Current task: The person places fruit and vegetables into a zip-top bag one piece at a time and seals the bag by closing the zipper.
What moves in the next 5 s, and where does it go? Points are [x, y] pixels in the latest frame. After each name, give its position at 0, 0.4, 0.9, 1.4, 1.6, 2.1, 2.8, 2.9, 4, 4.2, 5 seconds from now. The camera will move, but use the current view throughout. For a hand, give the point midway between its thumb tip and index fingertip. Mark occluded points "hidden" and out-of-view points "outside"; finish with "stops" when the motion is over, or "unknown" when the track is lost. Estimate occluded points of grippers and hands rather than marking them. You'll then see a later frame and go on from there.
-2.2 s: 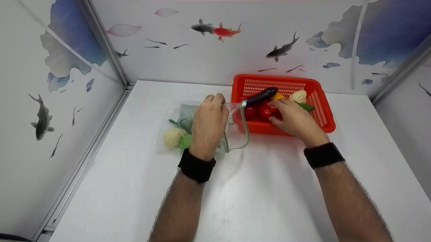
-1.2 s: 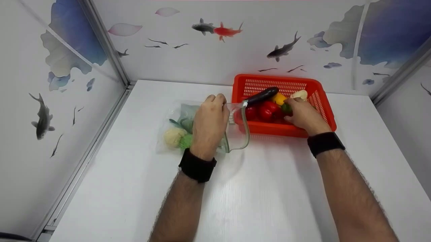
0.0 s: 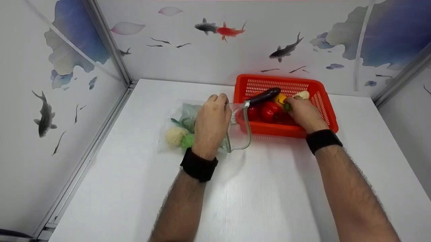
green pepper with stem: [288, 106] [290, 99] [292, 90] [291, 85] [288, 85] [279, 91] [259, 108] [256, 110] [237, 133] [231, 144] [231, 144]
right hand: [289, 108] [291, 101] [294, 93] [293, 87] [291, 87] [282, 94] [266, 109] [263, 111] [242, 133] [239, 135] [254, 119]

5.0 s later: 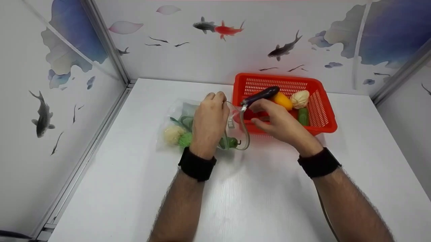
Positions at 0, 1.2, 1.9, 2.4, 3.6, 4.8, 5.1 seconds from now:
red bell pepper: [264, 114] [267, 110] [269, 112] [271, 114] [275, 106] [254, 115] [245, 123]
right hand: [253, 118] [264, 110] [268, 116] [271, 121] [272, 111] [249, 119] [241, 127]

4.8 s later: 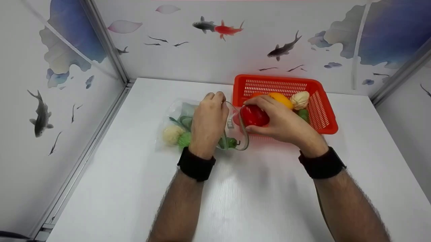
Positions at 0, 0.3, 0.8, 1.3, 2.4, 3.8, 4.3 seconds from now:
red bell pepper: [255, 116] [245, 124] [238, 131] hidden hidden hidden hidden
right hand: [249, 119] [241, 127] [233, 135] [235, 131] [263, 119] [294, 115] [293, 122]

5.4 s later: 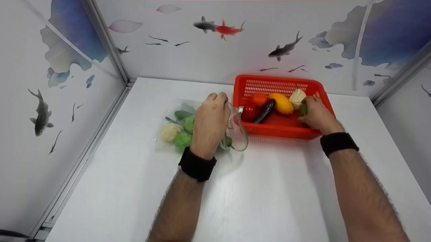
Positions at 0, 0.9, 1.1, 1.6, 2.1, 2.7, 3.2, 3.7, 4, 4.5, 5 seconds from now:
long green cucumber-like vegetable: [304, 110] [297, 104] [293, 101] [280, 99] [262, 107] [237, 115] [232, 118] [229, 134] stops
right hand: [302, 113] [297, 95] [294, 93] [284, 94] [265, 103] [246, 119] [238, 123] [238, 122] [247, 110] [256, 102] [261, 110]

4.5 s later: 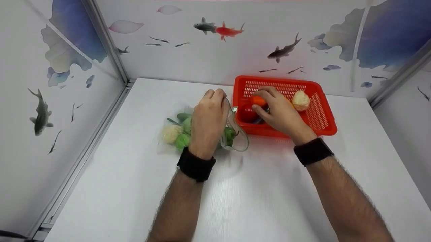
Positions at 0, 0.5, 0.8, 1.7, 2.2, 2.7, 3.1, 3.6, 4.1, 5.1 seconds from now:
dark purple eggplant: [262, 116] [262, 116] [263, 115] [261, 119] [266, 118] [265, 114] [267, 108] [274, 102] hidden [242, 125]
right hand: [256, 103] [261, 110] [265, 113] [269, 118] [272, 122] [270, 116] [273, 109] [283, 104] [278, 110] [244, 131]

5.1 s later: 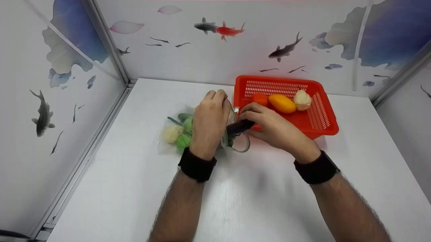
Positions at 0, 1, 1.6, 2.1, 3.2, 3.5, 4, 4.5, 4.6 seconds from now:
round dark red fruit: [248, 112] [248, 112] [248, 112] [248, 113] [250, 114] [252, 113] [258, 105] [256, 102] [254, 102]
right hand: [245, 131] [248, 115] [251, 111] [247, 114] [252, 117] [253, 116] [258, 107] stops

